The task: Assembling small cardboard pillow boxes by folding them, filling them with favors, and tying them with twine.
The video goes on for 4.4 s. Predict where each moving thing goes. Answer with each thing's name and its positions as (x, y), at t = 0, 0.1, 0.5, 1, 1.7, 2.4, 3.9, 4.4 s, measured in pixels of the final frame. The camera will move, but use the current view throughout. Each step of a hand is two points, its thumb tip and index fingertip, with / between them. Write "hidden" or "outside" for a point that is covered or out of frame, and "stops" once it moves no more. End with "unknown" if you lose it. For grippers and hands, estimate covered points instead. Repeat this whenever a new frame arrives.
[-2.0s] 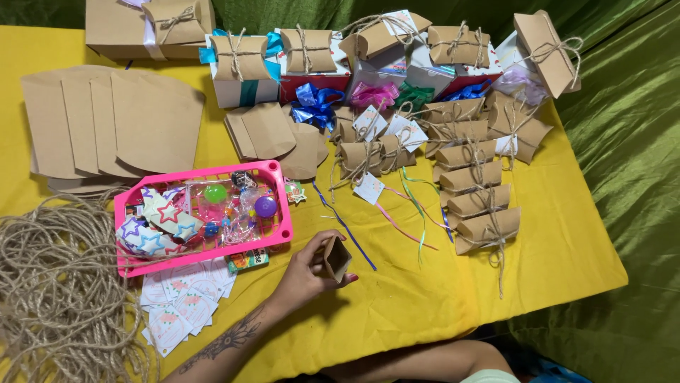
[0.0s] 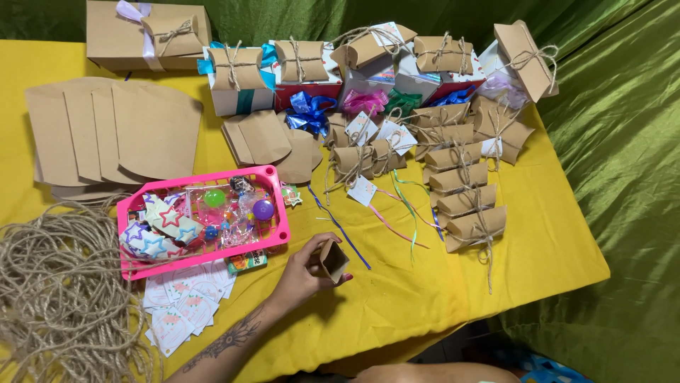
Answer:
small kraft pillow box: (333, 261) (331, 262) (325, 264) (328, 257) (324, 245) (324, 251) (328, 255) (329, 238)
small plastic-wrapped favor: (241, 185) (241, 185) (241, 185) (278, 185) (345, 218) (340, 243) hidden hidden
left hand: (348, 281)/(339, 244) (348, 282)/(339, 245) (346, 284)/(331, 241) (345, 281)/(335, 234) (342, 270)/(324, 219) (341, 276)/(329, 224) (339, 282)/(330, 228) (321, 259)/(319, 219)

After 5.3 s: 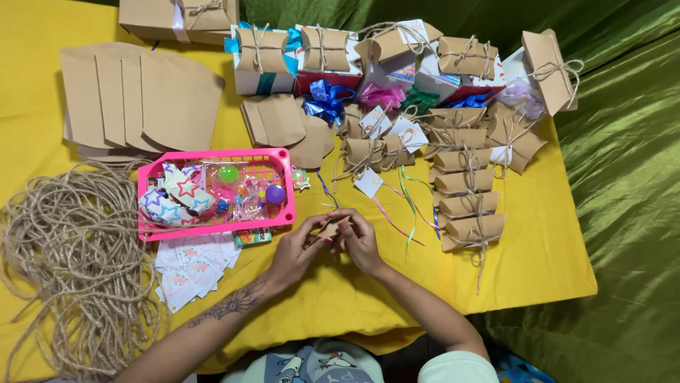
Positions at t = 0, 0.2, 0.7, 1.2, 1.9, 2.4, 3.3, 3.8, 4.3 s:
length of jute twine: hidden hidden hidden hidden hidden hidden (168, 239) (211, 231) (330, 223)
left hand: (331, 242)/(331, 222) (323, 238)/(324, 211) (321, 234)/(330, 223) (331, 260)/(315, 208) (329, 267)/(313, 217) (320, 229)/(326, 205) (144, 254)/(138, 233) (214, 240)/(205, 226) (313, 240)/(319, 224)
right hand: (339, 227)/(330, 220) (332, 236)/(334, 212) (334, 234)/(336, 225) (336, 253)/(349, 236) (338, 268)/(339, 218) (346, 215)/(342, 204) (352, 220)/(346, 217) (343, 245)/(332, 243) (367, 208)/(352, 214)

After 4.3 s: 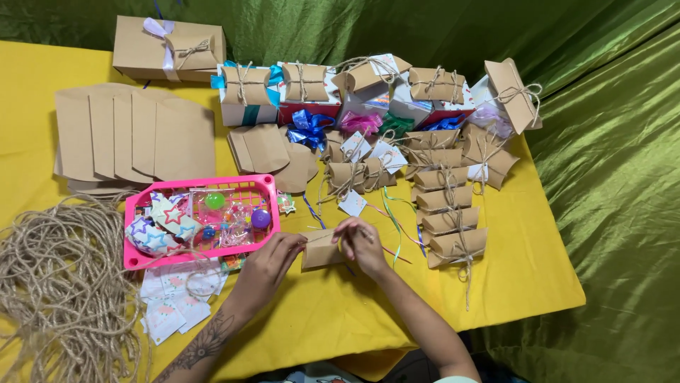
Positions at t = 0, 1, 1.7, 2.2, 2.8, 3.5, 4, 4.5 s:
small kraft pillow box: (322, 249) (322, 249) (322, 249) (322, 249) (322, 249) (329, 298) (373, 242) (337, 245)
length of jute twine: (313, 239) (282, 228) (313, 231) (319, 231) (319, 233) (346, 263) (346, 254) (350, 254)
left hand: (297, 256)/(302, 240) (89, 246)/(132, 245) (305, 245)/(311, 258) (314, 236)/(320, 229) (302, 235)/(307, 232) (342, 243)/(346, 245) (334, 240)/(341, 243) (344, 239)/(350, 238)
right hand: (350, 224)/(335, 229) (421, 196)/(453, 175) (337, 228)/(338, 225) (333, 230)/(327, 231) (331, 241)/(333, 235) (339, 312)/(322, 270) (344, 278)/(367, 227) (322, 251)/(327, 221)

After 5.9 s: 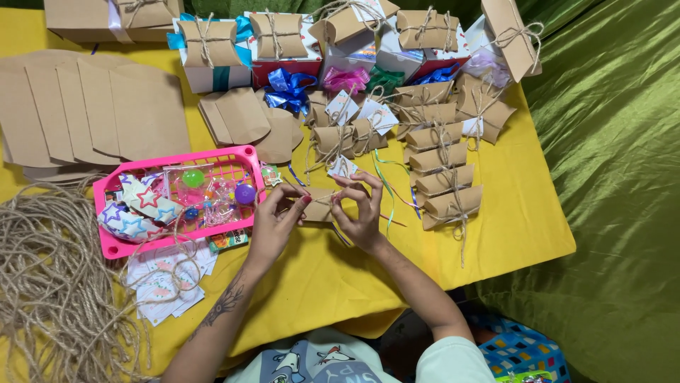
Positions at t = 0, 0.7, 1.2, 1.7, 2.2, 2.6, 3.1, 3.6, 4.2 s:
left hand: (307, 198)/(306, 195) (320, 213)/(311, 208) (321, 218)/(321, 207) (286, 193)/(281, 191) (248, 184)/(255, 178) (234, 185)/(236, 177) (312, 214)/(307, 207) (306, 203)/(304, 199) (318, 187)/(324, 181)
right hand: (334, 195)/(337, 194) (312, 233)/(314, 213) (326, 209)/(318, 222) (377, 170)/(359, 179) (430, 155)/(417, 163) (422, 165)/(424, 173) (328, 201)/(334, 195) (322, 219)/(323, 215) (314, 233)/(312, 229)

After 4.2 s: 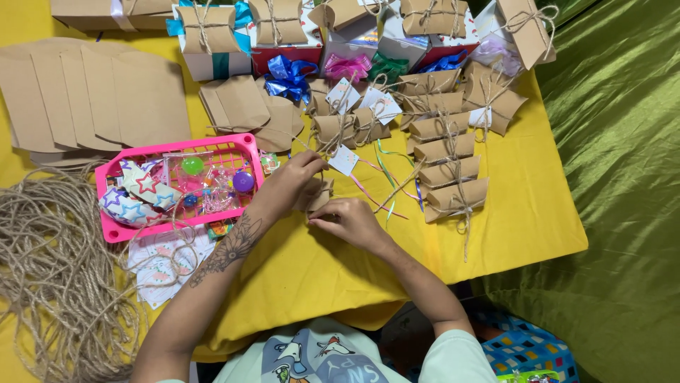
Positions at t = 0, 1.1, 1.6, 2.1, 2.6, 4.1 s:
length of jute twine: (318, 191) (310, 192) (326, 189) (322, 181) (321, 186) (320, 209)
left hand: (318, 175)/(323, 169) (295, 183)/(293, 185) (305, 191)/(307, 190) (295, 190)/(303, 198) (300, 200)/(304, 201) (312, 217)/(313, 196)
right hand: (313, 222)/(311, 218) (335, 219)/(324, 205) (344, 205)/(339, 206) (346, 194)/(332, 191) (335, 189)/(330, 192) (319, 203)/(319, 192)

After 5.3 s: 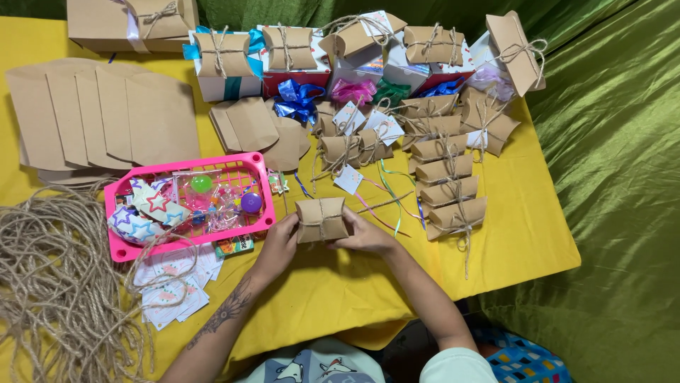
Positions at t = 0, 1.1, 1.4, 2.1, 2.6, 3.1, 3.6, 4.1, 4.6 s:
length of jute twine: (322, 221) (315, 221) (317, 224) (316, 217) (316, 228) (313, 234) (305, 228) (311, 237) (322, 228)
left hand: (304, 229)/(314, 215) (296, 223)/(301, 214) (299, 231)/(307, 216) (299, 215)/(287, 241) (315, 232)/(304, 244) (305, 246)/(295, 251) (290, 215)/(295, 225) (300, 218)/(291, 200) (313, 221)/(305, 206)
right hand: (336, 245)/(326, 207) (325, 222)/(318, 205) (325, 223)/(324, 208) (347, 208)/(353, 219) (324, 226)/(326, 236) (315, 235)/(326, 234) (311, 242)/(320, 232) (308, 240)/(310, 225) (336, 267)/(318, 223)

